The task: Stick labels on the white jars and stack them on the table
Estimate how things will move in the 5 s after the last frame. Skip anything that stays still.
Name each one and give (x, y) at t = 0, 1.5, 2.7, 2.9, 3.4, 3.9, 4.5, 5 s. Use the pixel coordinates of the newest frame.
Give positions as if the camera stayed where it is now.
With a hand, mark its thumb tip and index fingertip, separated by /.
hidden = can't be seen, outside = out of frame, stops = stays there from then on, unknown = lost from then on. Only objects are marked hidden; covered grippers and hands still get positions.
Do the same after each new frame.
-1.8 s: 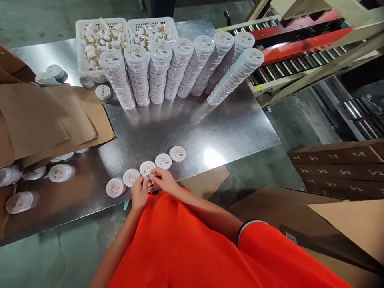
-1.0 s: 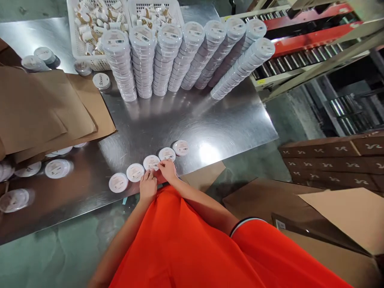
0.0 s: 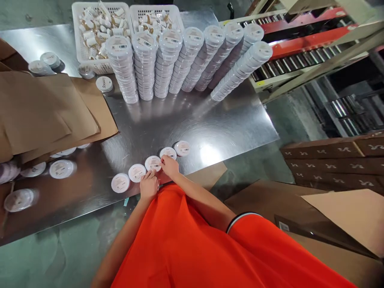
strip of labels: hidden hidden (130, 189) (127, 192) (122, 199) (129, 204) stops
left hand: (156, 179)/(158, 182) (143, 188)/(145, 189) (126, 186)/(131, 182) (125, 190)/(127, 184) (121, 196)/(122, 204) (128, 200)/(131, 205) stops
right hand: (161, 164)/(161, 163) (143, 171)/(143, 173) (131, 188)/(131, 182) (128, 191)/(131, 187) (120, 195)/(125, 193) (128, 181)/(128, 183) (126, 180)/(127, 182) (124, 181)/(127, 180)

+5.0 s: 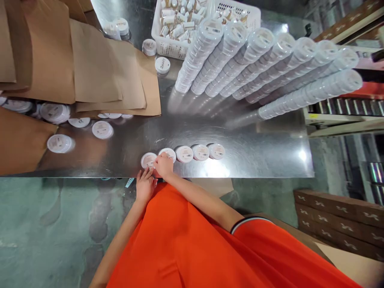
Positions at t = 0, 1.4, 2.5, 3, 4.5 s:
white round jar: (149, 161) (149, 161) (165, 158) (183, 155) hidden
white round jar: (167, 155) (167, 155) (167, 155) (197, 153) hidden
white round jar: (217, 151) (201, 149) (201, 151) (201, 151) (185, 153)
strip of labels: (154, 183) (154, 185) (140, 196) (150, 190) (158, 183)
left hand: (155, 179)/(156, 184) (151, 181)/(151, 183) (137, 196)/(138, 194) (151, 189)/(149, 188) (159, 178)/(156, 177)
right hand: (154, 161)/(156, 162) (205, 157)/(206, 147) (169, 167)/(161, 152) (184, 166)/(181, 146) (189, 166)/(192, 152)

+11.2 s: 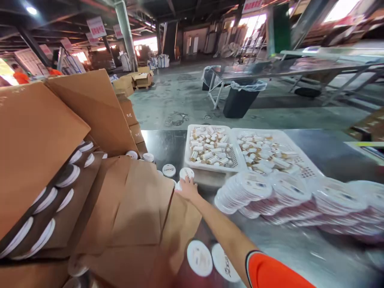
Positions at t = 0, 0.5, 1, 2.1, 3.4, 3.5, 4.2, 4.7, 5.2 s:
white round jar: (200, 258) (200, 258) (200, 258) outside outside outside stops
white round jar: (180, 187) (205, 245) outside outside outside stops
white round jar: (226, 263) (226, 263) (226, 263) (226, 263) outside outside outside outside outside
white round jar: (187, 174) (198, 218) (223, 282) outside outside outside outside outside outside
right hand: (176, 191)/(180, 179) (205, 258)/(196, 235) outside outside outside outside outside outside outside

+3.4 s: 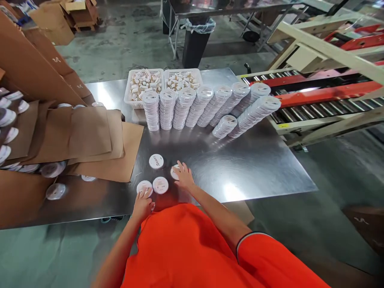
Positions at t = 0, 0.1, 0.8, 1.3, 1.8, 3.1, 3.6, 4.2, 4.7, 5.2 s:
strip of labels: (151, 208) (155, 207) (152, 211) (151, 207) (134, 214) (113, 227) (111, 226) (108, 226) (157, 212) (185, 201)
white round jar: (176, 172) (176, 172) (174, 181) (170, 184) stops
white round jar: (156, 162) (156, 162) (156, 162) (155, 161) (187, 170) (185, 181) stops
white round jar: (56, 192) (56, 192) (56, 192) (56, 192) (56, 192) (56, 192) (53, 189) (169, 165) (199, 177) (202, 178)
left hand: (152, 203)/(151, 209) (156, 202)/(155, 208) (154, 202)/(153, 209) (150, 203)/(151, 209) (132, 207)/(135, 214) (115, 221)/(123, 225) unknown
right hand: (175, 183)/(171, 169) (178, 183)/(173, 169) (175, 181)/(177, 176) (162, 172)/(156, 161) (185, 162)/(185, 168) (131, 189)/(123, 184) (55, 197)/(49, 187) (164, 174)/(170, 160) (201, 176)/(206, 170) (204, 183)/(203, 171)

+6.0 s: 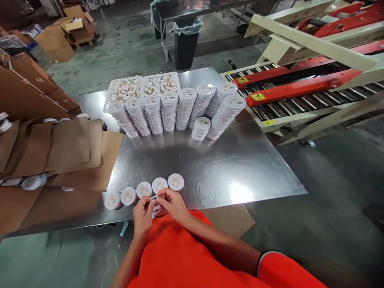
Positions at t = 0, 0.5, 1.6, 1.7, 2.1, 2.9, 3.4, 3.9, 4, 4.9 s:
strip of labels: (155, 205) (170, 200) (177, 207) (177, 208) (173, 203) (161, 205) stops
left hand: (154, 199)/(154, 205) (167, 196)/(165, 207) (177, 202)/(179, 204) (177, 201)/(179, 204) (172, 195)/(173, 201) (158, 196)/(159, 200) (159, 199)/(159, 206) (162, 204)/(164, 208) stops
right hand: (156, 199)/(157, 199) (173, 190)/(173, 194) (181, 184)/(181, 186) (180, 184)/(182, 185) (181, 182)/(181, 181) (160, 196)/(162, 198) (161, 196)/(161, 199) (165, 186)/(165, 190) (165, 187)/(164, 190) (165, 185)/(168, 184)

